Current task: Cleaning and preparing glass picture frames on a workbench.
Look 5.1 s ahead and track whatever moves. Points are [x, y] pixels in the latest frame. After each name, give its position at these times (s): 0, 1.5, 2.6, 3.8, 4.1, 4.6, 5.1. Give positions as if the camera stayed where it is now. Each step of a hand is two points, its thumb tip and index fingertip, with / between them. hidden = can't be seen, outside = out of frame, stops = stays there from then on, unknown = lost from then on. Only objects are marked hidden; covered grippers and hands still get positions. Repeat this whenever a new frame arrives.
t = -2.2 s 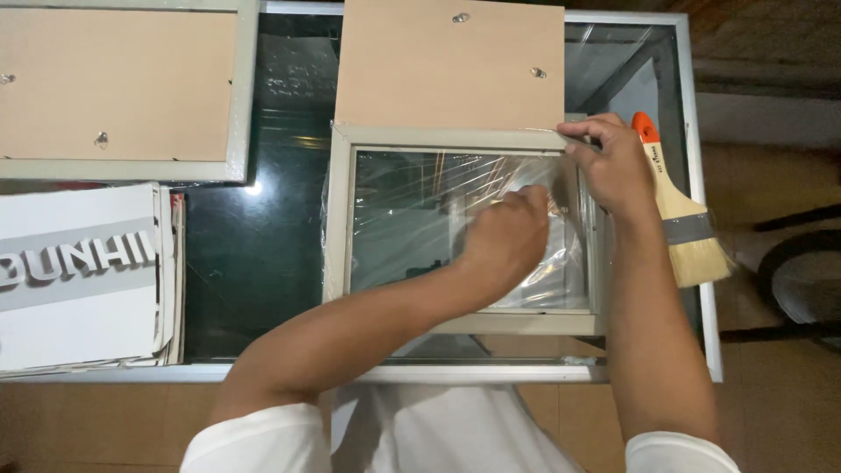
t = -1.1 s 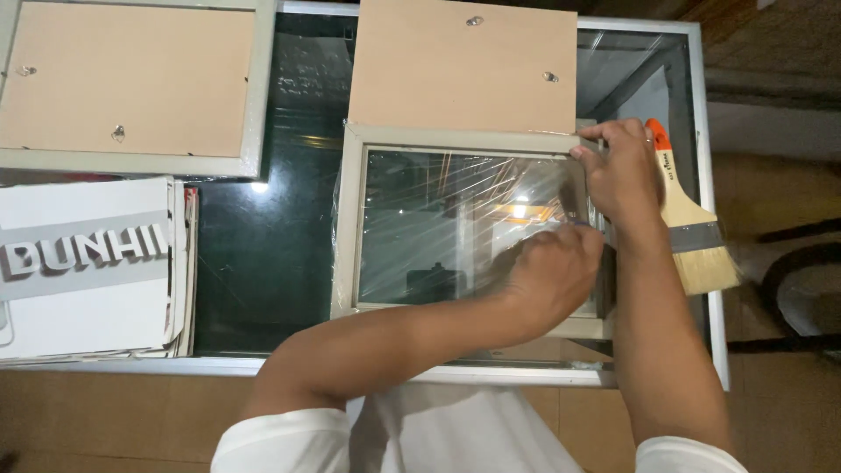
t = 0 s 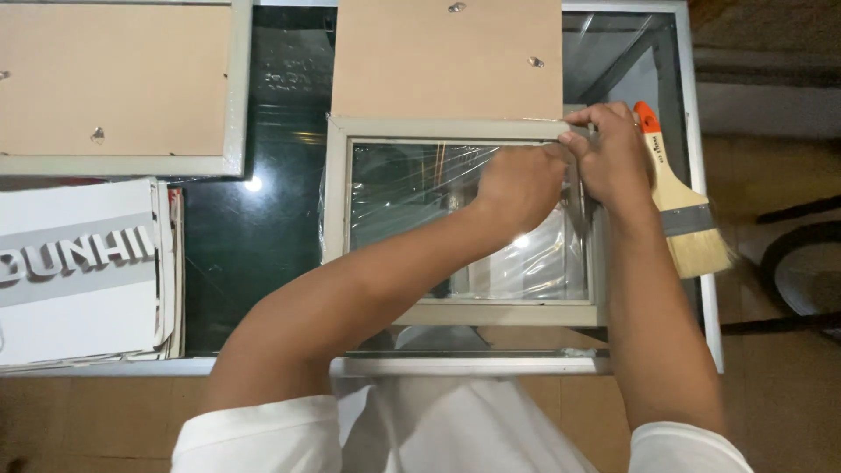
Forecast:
small blue and white cloth: hidden [381, 270] [533, 201] [549, 179] [385, 179] [392, 266] [539, 241]
left hand: [543, 176]/[540, 182] [354, 267]/[385, 252] [508, 207]/[523, 198] [524, 184]/[525, 178] [362, 188]/[362, 172] [365, 274]/[375, 255] [517, 236]/[521, 235]

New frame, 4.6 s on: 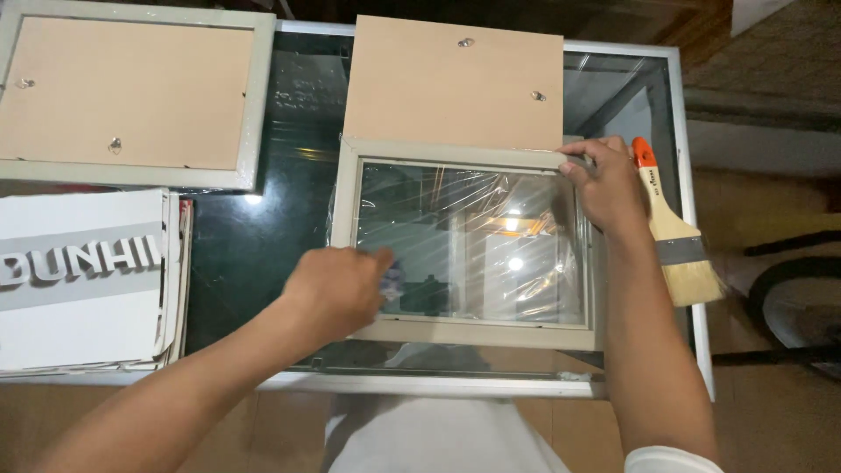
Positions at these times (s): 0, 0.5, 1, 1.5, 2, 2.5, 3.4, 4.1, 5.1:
small blue and white cloth: [390, 281] [534, 264] [517, 234] [439, 225] [411, 213] [384, 200] [583, 319] [469, 207] [428, 204]
left hand: [364, 288]/[374, 270] [513, 258]/[516, 257] [493, 243]/[503, 234] [416, 229]/[418, 222] [556, 210]/[555, 220] [366, 222]/[366, 192] [558, 313]/[567, 296] [446, 210]/[452, 197] [410, 220]/[411, 192]

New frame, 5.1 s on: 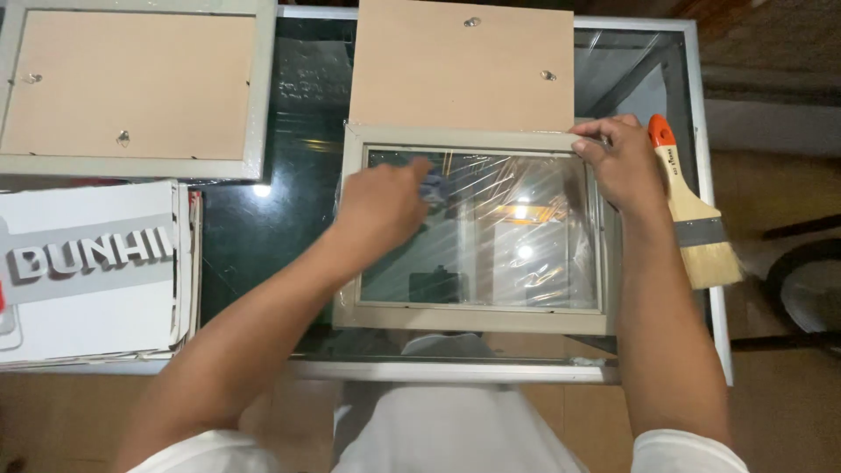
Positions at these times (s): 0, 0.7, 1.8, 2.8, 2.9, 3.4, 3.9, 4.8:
small blue and white cloth: [432, 189] [395, 223] [392, 204] [406, 198] [472, 201] [495, 224] [518, 228] [513, 243]
left hand: [414, 206]/[415, 177] [375, 237]/[386, 204] [377, 224]/[380, 190] [391, 214]/[393, 185] [454, 211]/[460, 187] [478, 243]/[481, 216] [494, 238]/[503, 218] [492, 253]/[498, 234]

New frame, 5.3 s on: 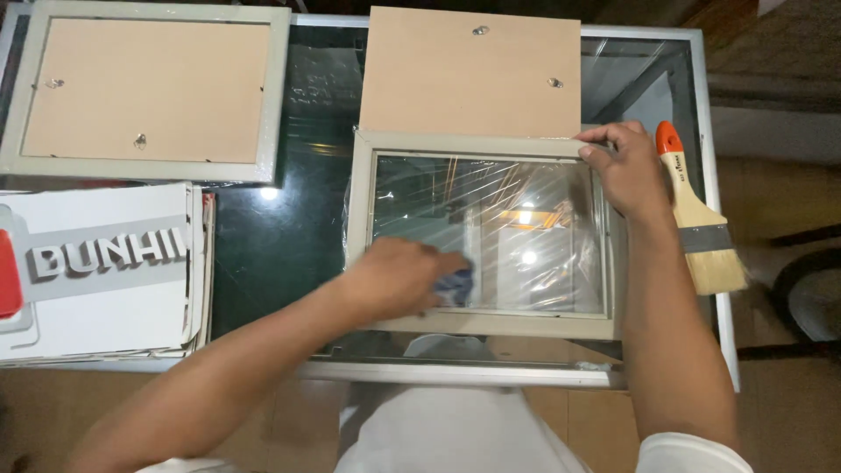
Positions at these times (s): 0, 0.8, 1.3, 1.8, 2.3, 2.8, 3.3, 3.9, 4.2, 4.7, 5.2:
small blue and white cloth: [453, 282] [546, 261] [492, 222] [461, 212] [431, 202] [400, 193] [470, 196] [557, 200] [607, 202] [603, 286] [529, 191]
left hand: [434, 297]/[451, 270] [521, 271]/[538, 248] [469, 238]/[485, 209] [442, 228]/[449, 202] [564, 195]/[574, 188] [383, 209]/[380, 184] [574, 197]/[576, 192] [463, 195]/[465, 177] [588, 198]/[584, 201] [579, 281]/[581, 273] [511, 204]/[509, 179]

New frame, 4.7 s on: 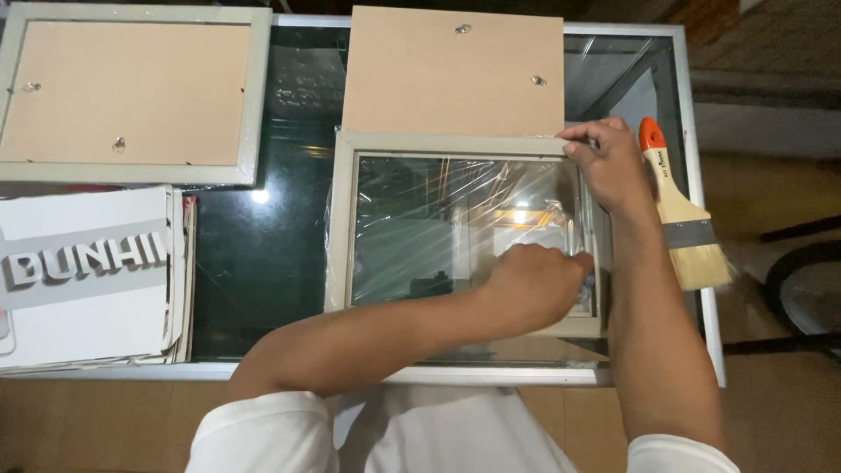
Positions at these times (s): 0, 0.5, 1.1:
small blue and white cloth: [587, 284] [512, 190] [392, 241]
left hand: [563, 279]/[566, 272] [494, 203]/[492, 178] [379, 246]/[368, 234]

